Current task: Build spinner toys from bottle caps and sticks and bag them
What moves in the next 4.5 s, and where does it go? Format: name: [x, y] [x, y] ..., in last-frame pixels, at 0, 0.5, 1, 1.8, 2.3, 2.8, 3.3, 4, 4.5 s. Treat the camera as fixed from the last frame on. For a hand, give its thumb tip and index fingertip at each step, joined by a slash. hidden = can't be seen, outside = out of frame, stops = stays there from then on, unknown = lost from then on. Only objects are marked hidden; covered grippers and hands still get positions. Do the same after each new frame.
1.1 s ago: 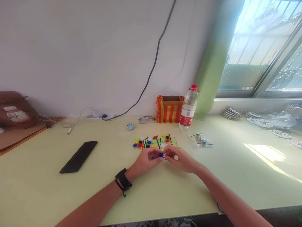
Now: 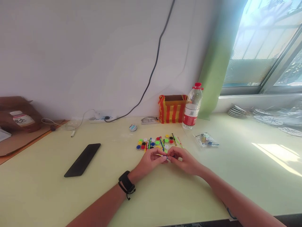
blue round cap: [165, 158] [164, 154] [163, 152] [165, 153] [165, 155] [168, 158] [167, 164] stops
blue arrow stick: [165, 156] [164, 152] [164, 154] [165, 155] [166, 157] [167, 157] [171, 164] stops
left hand: [168, 158]/[167, 158] [164, 155]/[164, 151] [163, 153]/[163, 149] [164, 154]/[164, 151] [165, 155]/[164, 152] [167, 161]/[164, 158] [167, 161]/[166, 162] [163, 154]/[164, 154] [168, 152]/[172, 148]
right hand: [168, 158]/[168, 160] [172, 152]/[168, 149] [175, 146]/[185, 163] [170, 154]/[167, 151] [168, 157]/[167, 151] [170, 162]/[171, 163] [172, 167]/[171, 168] [184, 143]/[182, 144] [182, 143]/[179, 143]

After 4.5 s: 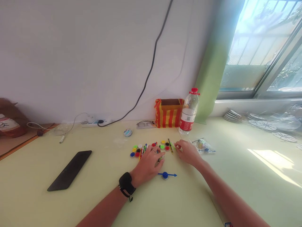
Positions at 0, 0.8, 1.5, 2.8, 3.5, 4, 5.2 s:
white round cap: [163, 152] [162, 160] [161, 154] [157, 157] stops
white arrow stick: hidden hidden hidden [175, 144] [178, 136] [156, 159] [157, 161]
left hand: [164, 161]/[168, 157] [161, 162]/[165, 161] [161, 157]/[164, 152] [160, 161]/[160, 156] [161, 161]/[161, 157] [163, 163]/[164, 155] [161, 160]/[160, 157]
right hand: [178, 149]/[175, 149] [180, 153]/[177, 153] [181, 153]/[179, 153] [178, 147]/[177, 148] [181, 139]/[181, 140] [164, 159]/[159, 156] [165, 158]/[164, 158]

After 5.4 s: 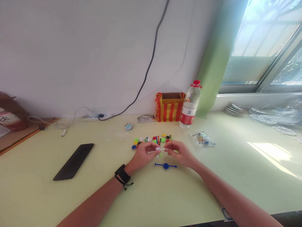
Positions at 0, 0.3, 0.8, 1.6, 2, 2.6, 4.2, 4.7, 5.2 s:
blue round cap: [166, 166] [166, 166] [166, 166] [166, 166] [166, 166] [166, 166] [178, 146] [188, 139] hidden
blue arrow stick: [166, 165] [166, 165] [166, 165] [166, 165] [166, 165] [166, 165] [178, 146] [188, 139] hidden
white round cap: [158, 149] [158, 150] [160, 150] [160, 147] [161, 147] [163, 150] hidden [187, 137] [190, 139]
white arrow stick: [158, 152] [158, 152] [159, 153] [160, 149] [161, 150] [165, 156] hidden [187, 138] [189, 138]
left hand: [161, 151]/[161, 149] [162, 152]/[161, 150] [160, 149]/[161, 148] [160, 148]/[160, 144] [160, 148]/[160, 145] [163, 153]/[162, 149] [154, 139]/[156, 142] unknown
right hand: [165, 150]/[165, 150] [166, 150]/[165, 150] [167, 147]/[166, 147] [168, 148]/[174, 127] [170, 143]/[174, 153] [165, 151]/[168, 154] [172, 149]/[174, 150] [187, 140]/[187, 141] [185, 139]/[185, 140]

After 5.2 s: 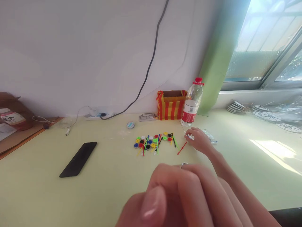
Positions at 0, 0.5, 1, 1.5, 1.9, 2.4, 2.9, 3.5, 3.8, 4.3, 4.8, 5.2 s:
red arrow stick: [182, 148] [182, 148] [182, 148] [181, 151] [175, 150] [171, 157] [170, 157] [166, 156] [168, 155] [167, 149] [169, 149] [170, 150]
red round cap: [170, 139] [170, 139] [170, 139] [170, 139] [170, 139] [170, 139] [170, 147] [168, 150] stops
pile of colorful caps and sticks: [148, 143] [147, 142] [139, 142] [137, 143] stops
right hand: [187, 137]/[187, 138] [175, 144]/[172, 143] [177, 143]/[173, 142] [184, 147]/[182, 148] [181, 153]/[179, 154] [174, 143]/[170, 141] [172, 148]/[169, 149] [171, 159]/[174, 158] [172, 157]/[175, 158] [172, 147]/[172, 147] [174, 149]/[172, 149] [174, 149]/[172, 150]

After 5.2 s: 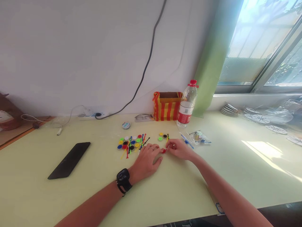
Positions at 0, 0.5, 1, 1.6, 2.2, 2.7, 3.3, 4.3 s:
red arrow stick: [164, 149] [162, 150] [163, 141] [171, 140] [179, 138] stops
red round cap: [164, 151] [164, 149] [166, 142] hidden hidden hidden [180, 140] [180, 140]
yellow arrow stick: [167, 141] [167, 141] [167, 141] [167, 141] [166, 146] [160, 148] [150, 141] hidden
black arrow stick: [169, 141] [169, 141] [169, 141] [169, 141] [169, 141] [169, 141] [169, 141] [177, 155]
green arrow stick: [170, 141] [170, 141] [170, 141] [170, 141] [170, 141] [170, 141] hidden [186, 165]
black round cap: [165, 136] [165, 136] [165, 136] [165, 136] [165, 136] [165, 136] [165, 136] [170, 133]
left hand: [161, 158]/[165, 153] [156, 151]/[159, 144] [155, 149]/[157, 142] [157, 153]/[160, 150] [159, 156]/[161, 150] [157, 154]/[160, 150] [149, 143]/[150, 145] [153, 140]/[152, 144]
right hand: [168, 150]/[167, 150] [164, 152]/[166, 153] [166, 144]/[167, 146] [172, 142]/[168, 139] [167, 148]/[165, 150] [166, 145]/[165, 148] [164, 145]/[159, 141] [179, 159]/[183, 154]

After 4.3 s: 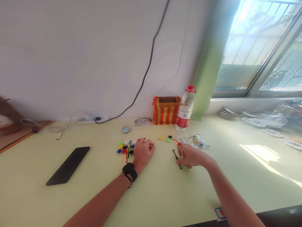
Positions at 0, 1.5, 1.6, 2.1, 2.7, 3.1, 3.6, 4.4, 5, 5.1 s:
yellow arrow stick: hidden hidden hidden [156, 155] [158, 155] [162, 155] [162, 157] [169, 159] [172, 153] [173, 152]
yellow round cap: [160, 138] [160, 138] [160, 138] [160, 138] [159, 157] [161, 157] [161, 158] [165, 157] [171, 152] [173, 151]
black arrow stick: [177, 159] hidden hidden hidden hidden hidden [173, 149] [178, 145] [182, 142] [182, 140]
green arrow stick: [186, 169] hidden hidden hidden hidden hidden [181, 157] [181, 149] [181, 144] [182, 143]
left hand: [153, 144]/[152, 148] [144, 151]/[141, 155] [149, 153]/[146, 156] [154, 155]/[152, 157] [154, 159]/[156, 157] [159, 163]/[162, 161] [161, 162]/[162, 156] [163, 159]/[168, 157] [167, 171]/[171, 159] [168, 173]/[173, 158]
right hand: [179, 163]/[182, 158] [168, 146]/[164, 146] [167, 144]/[163, 146] [163, 156]/[163, 156] [164, 155]/[165, 155] [166, 155]/[166, 153] [176, 143]/[179, 146] [181, 151]/[186, 152] [180, 145]/[186, 147] [180, 144]/[185, 146]

